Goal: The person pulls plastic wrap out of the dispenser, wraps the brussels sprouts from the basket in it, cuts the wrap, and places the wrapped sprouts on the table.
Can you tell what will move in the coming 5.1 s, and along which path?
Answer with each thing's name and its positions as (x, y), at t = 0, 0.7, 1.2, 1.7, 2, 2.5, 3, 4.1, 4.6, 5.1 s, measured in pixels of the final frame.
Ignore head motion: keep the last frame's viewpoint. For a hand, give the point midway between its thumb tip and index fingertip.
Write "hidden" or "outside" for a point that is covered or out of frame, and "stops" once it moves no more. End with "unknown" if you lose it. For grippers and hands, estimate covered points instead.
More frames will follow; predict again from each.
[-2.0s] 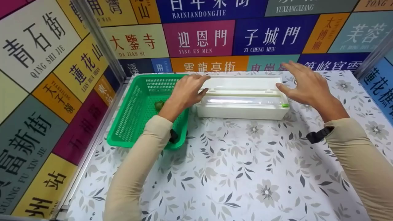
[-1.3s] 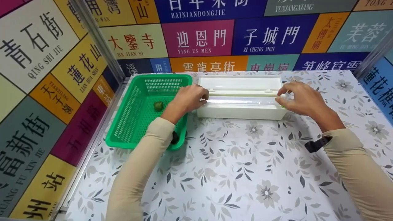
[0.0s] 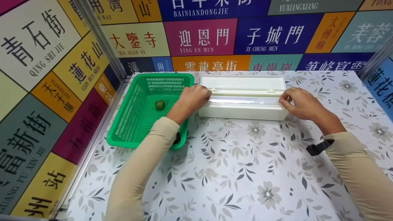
right hand: (284, 99) (284, 94) (283, 92) (283, 91) (283, 90) (283, 90) (278, 99) (282, 96) (282, 94) (283, 92)

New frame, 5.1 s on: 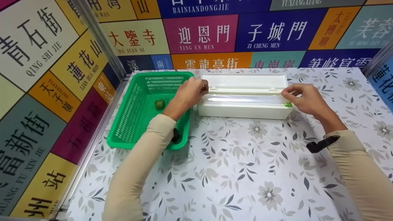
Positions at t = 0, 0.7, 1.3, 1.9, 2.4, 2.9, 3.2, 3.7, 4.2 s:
clear plastic wrap sheet: (244, 98) (244, 96) (245, 94) (245, 91) (245, 89) (246, 88) (246, 87) (247, 84) (247, 81)
left hand: (211, 89) (210, 85) (209, 82) (208, 79) (208, 77) (207, 74) (207, 72) (207, 67) (206, 61)
right hand: (285, 91) (285, 86) (287, 82) (291, 79) (293, 76) (295, 73) (297, 72) (301, 67) (305, 62)

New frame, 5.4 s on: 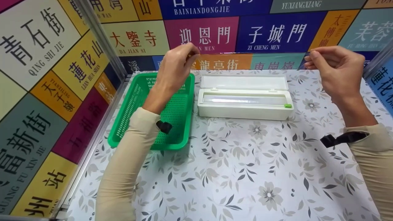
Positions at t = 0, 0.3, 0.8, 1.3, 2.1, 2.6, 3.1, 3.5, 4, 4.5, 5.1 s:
clear plastic wrap sheet: (249, 77) (248, 75) (250, 73) (251, 72) (252, 73) (251, 81) (250, 92) (251, 101) (251, 116) (247, 130) (245, 138)
left hand: (203, 53) (201, 51) (200, 47) (198, 45) (197, 47) (196, 60) (195, 81) (199, 93) (201, 124) (204, 151) (205, 159)
right hand: (314, 50) (317, 47) (324, 43) (329, 41) (335, 44) (336, 63) (330, 83) (333, 95) (325, 123) (303, 148) (288, 166)

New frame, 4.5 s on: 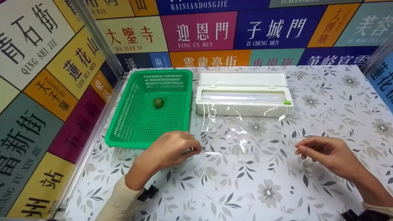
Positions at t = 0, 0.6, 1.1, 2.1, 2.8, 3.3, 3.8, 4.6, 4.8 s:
clear plastic wrap sheet: (246, 128) (244, 135) stops
left hand: (202, 150) (204, 157) (198, 161) (204, 163) (171, 94) (166, 91) (166, 98) (165, 97) (165, 94)
right hand: (303, 145) (288, 163) (288, 167) (290, 165) stops

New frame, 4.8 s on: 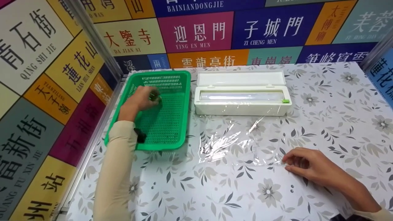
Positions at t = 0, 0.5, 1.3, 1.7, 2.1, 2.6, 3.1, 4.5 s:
green brussels sprout: (155, 98) (178, 91) (236, 144) (238, 148) stops
left hand: (163, 95) (186, 91) (242, 143) (245, 147) (243, 147) (216, 161) (210, 157) (211, 144)
right hand: (288, 163) (286, 163) (286, 163) (286, 162) (286, 162) (286, 163) (289, 160) (287, 150)

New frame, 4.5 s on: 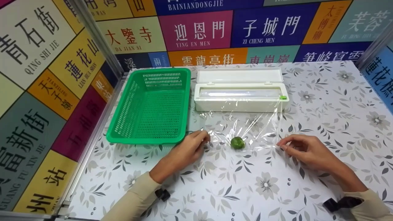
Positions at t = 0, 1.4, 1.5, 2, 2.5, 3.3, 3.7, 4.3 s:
green brussels sprout: (238, 143) (239, 139) (239, 139) (239, 138) (239, 136) stops
left hand: (211, 139) (216, 138) (216, 138) (217, 138) (214, 130) (215, 124) stops
right hand: (285, 144) (286, 139) (286, 139) (286, 138) (285, 133) (281, 129) (281, 126) (283, 124)

